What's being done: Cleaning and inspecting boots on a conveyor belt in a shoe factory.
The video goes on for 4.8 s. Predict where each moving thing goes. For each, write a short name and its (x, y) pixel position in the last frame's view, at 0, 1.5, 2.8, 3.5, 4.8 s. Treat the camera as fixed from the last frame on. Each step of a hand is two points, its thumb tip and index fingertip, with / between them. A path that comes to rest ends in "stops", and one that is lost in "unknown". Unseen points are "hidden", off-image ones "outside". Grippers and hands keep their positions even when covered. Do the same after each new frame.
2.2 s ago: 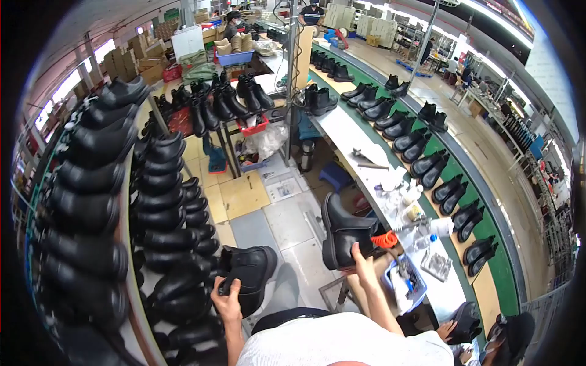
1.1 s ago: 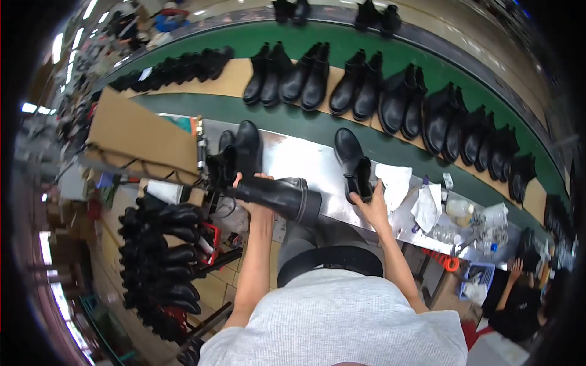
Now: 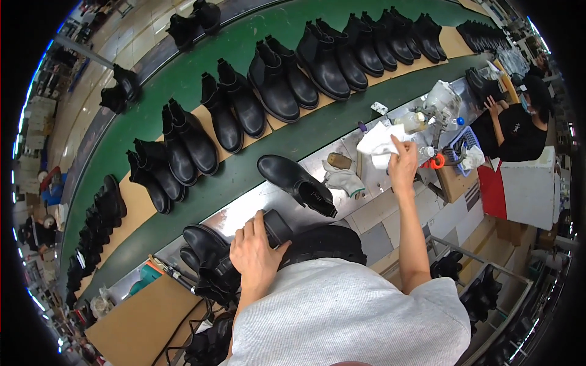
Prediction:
black leather ankle boot: (273, 231) (278, 235) (284, 231) (286, 233) (292, 218)
tan cleaning block: (339, 161) (287, 227) (358, 200) (347, 142) (347, 142)
stained white cloth: (379, 141) (372, 146) (372, 146) (371, 136) (407, 180)
left hand: (285, 246)/(260, 215) (302, 252)/(278, 235) (296, 244)/(270, 229) (301, 250)/(277, 207) (304, 242)/(280, 197)
right hand: (395, 157)/(394, 138) (287, 227)/(285, 211) (362, 193)/(361, 181) (377, 131)/(375, 128) (406, 169)/(411, 160)

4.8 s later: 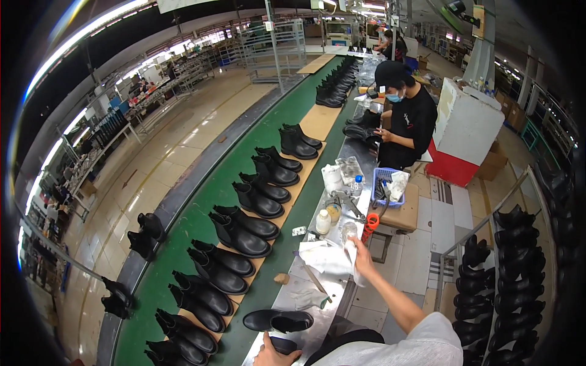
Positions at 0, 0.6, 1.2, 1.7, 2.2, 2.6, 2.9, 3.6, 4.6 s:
black leather ankle boot: (282, 345) (285, 346) (280, 351) (272, 349) (274, 342) (275, 337) (277, 348) (285, 354) (287, 361)
stained white cloth: (354, 258) (349, 238) (373, 267) (393, 213) (395, 207) (366, 204) (383, 212) (328, 322) (316, 329)
left hand: (303, 355)/(265, 336) (304, 354)/(272, 350) (299, 357)/(268, 352) (292, 353)/(257, 350) (296, 347)/(261, 348) (295, 340)/(257, 341) (301, 347)/(259, 350) (304, 359)/(275, 353) outside/(281, 357)
right hand: (349, 251)/(348, 241) (354, 218)/(350, 220) (382, 241)/(380, 247) (409, 216)/(403, 209) (393, 190)/(387, 189) (362, 188)/(357, 186) (379, 210)/(370, 197) (305, 329)/(280, 327) (292, 345)/(285, 346)

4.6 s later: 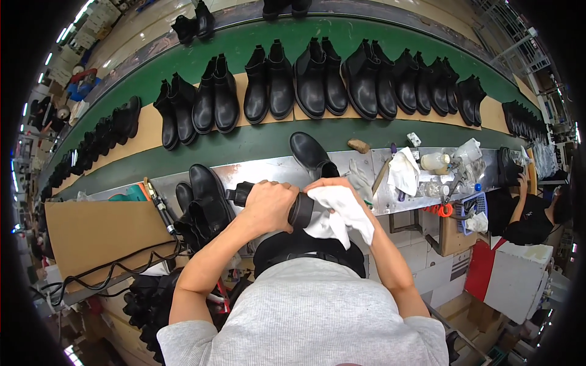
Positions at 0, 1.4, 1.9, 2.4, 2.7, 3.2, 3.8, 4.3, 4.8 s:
black leather ankle boot: (288, 207) (261, 184) (254, 143) (264, 174) (262, 180) (258, 180) (278, 174) (265, 118) (269, 124)
black leather ankle boot: (312, 156) (312, 156) (312, 156) (312, 156) (323, 169) (311, 163) (317, 166) (300, 115) (308, 123)
stained white cloth: (341, 213) (374, 173) stops
left hand: (289, 229)/(290, 197) (241, 200)/(257, 168) (246, 158)/(256, 129) (276, 176)/(261, 159) (273, 168)/(250, 142) (261, 151)/(266, 143) (258, 176)/(258, 153) (241, 125)/(265, 125) (232, 134)/(244, 132)
right hand: (317, 202)/(308, 194) (399, 176)/(412, 160) (397, 178)/(393, 170) (312, 148)/(324, 144) (307, 166)/(319, 132) (295, 139)/(289, 136) (326, 167)/(326, 148) (315, 114)/(300, 124) (315, 120)/(303, 126)

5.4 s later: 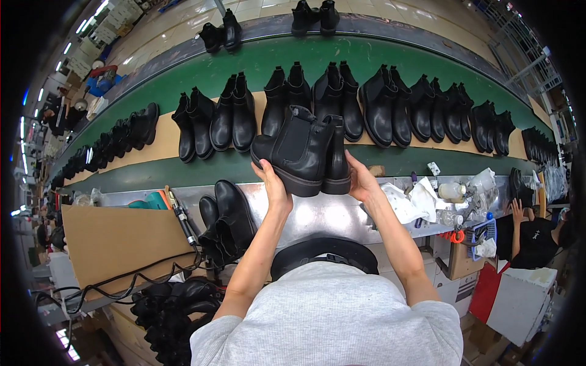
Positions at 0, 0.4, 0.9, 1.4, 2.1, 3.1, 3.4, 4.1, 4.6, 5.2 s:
black leather ankle boot: (295, 154) (292, 155) (283, 183) (317, 238) (258, 212) (274, 212) (277, 212) (278, 210) stops
black leather ankle boot: (336, 157) (339, 192) (333, 194) stops
needle-tip touch-up pen: hidden hidden hidden (437, 190) (331, 203) (322, 192) (324, 191) (328, 195) (333, 199) (332, 205)
small ink-spotted white pad: (434, 168) (434, 168) (434, 168) (437, 166) (300, 172) (316, 181) stops
left hand: (260, 159)/(255, 160) (261, 157)/(259, 150) (235, 198)/(268, 180) (295, 237)/(296, 228) (263, 187)/(284, 178) (267, 190)/(303, 194) (267, 190)/(305, 193) (286, 193)/(306, 195) (269, 194)/(309, 189) (263, 191)/(310, 189)
right hand: (346, 155)/(335, 160) (346, 187)/(340, 187) (435, 207)/(436, 202) (434, 200)/(438, 201) (341, 215)/(335, 192) (343, 206)/(333, 193) (344, 204)/(334, 191) (353, 208)/(342, 196) (355, 213)/(345, 201) (354, 221)/(344, 208)

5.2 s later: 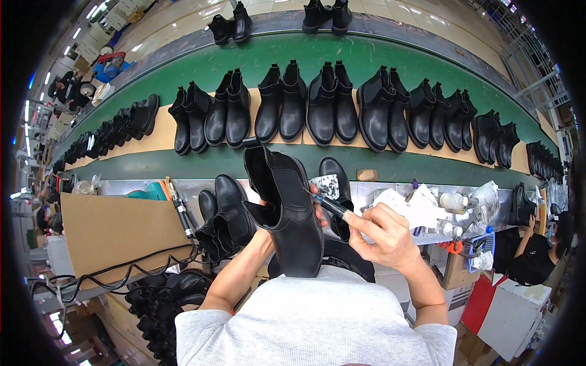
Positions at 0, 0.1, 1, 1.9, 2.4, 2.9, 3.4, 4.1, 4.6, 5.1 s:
black leather ankle boot: (285, 209) (285, 209) (290, 208) (291, 209) (293, 209) (293, 209) (280, 202) (274, 203) (276, 206) (291, 202)
needle-tip touch-up pen: (338, 210) (338, 209) (339, 195) (342, 209) (346, 203) (346, 216) (360, 200) (305, 160) (313, 185) (346, 145)
small ink-spotted white pad: (326, 187) (326, 187) (330, 186) (329, 188) (330, 186) (330, 186) (322, 174) (265, 114) (274, 130) (342, 87)
left hand: (268, 190)/(315, 191) (259, 195)/(316, 191) (270, 193)/(319, 195) (274, 190)/(320, 192) (283, 194)/(321, 193) (266, 192)/(319, 190) (286, 181)/(314, 178) (307, 185)/(322, 174) (311, 186)/(330, 177) (293, 190)/(321, 179)
right hand: (358, 227)/(350, 214) (359, 229)/(351, 215) (359, 213)/(352, 200) (362, 228)/(356, 216) (367, 223)/(361, 210) (365, 234)/(360, 221) (380, 222)/(377, 208) (295, 218)/(294, 171) (305, 226)/(309, 205) (305, 197)/(328, 177)

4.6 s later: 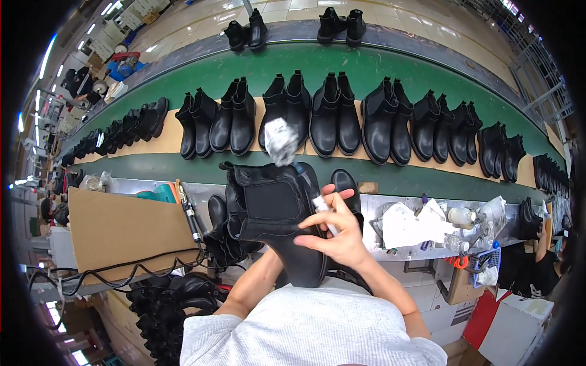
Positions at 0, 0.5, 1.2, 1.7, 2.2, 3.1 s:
black leather ankle boot: (279, 216) (294, 213) (268, 215) (265, 215) (282, 203) (289, 212)
stained white cloth: (403, 226) (403, 226) (403, 226) (409, 235) (431, 267) (438, 265)
needle-tip touch-up pen: (316, 198) (351, 159) hidden hidden hidden hidden
small ink-spotted white pad: (281, 141) (350, 100) (440, 193) stops
left hand: (315, 198)/(335, 190) (297, 201)/(325, 192) (283, 194)/(308, 185) (274, 202)/(289, 208) (283, 198)/(300, 203) (285, 203)/(305, 204)
right hand: (306, 238)/(310, 218) (307, 210)/(331, 190) (420, 226)/(429, 213) (403, 218)/(405, 211) (436, 249)/(432, 249) (462, 254)/(458, 246)

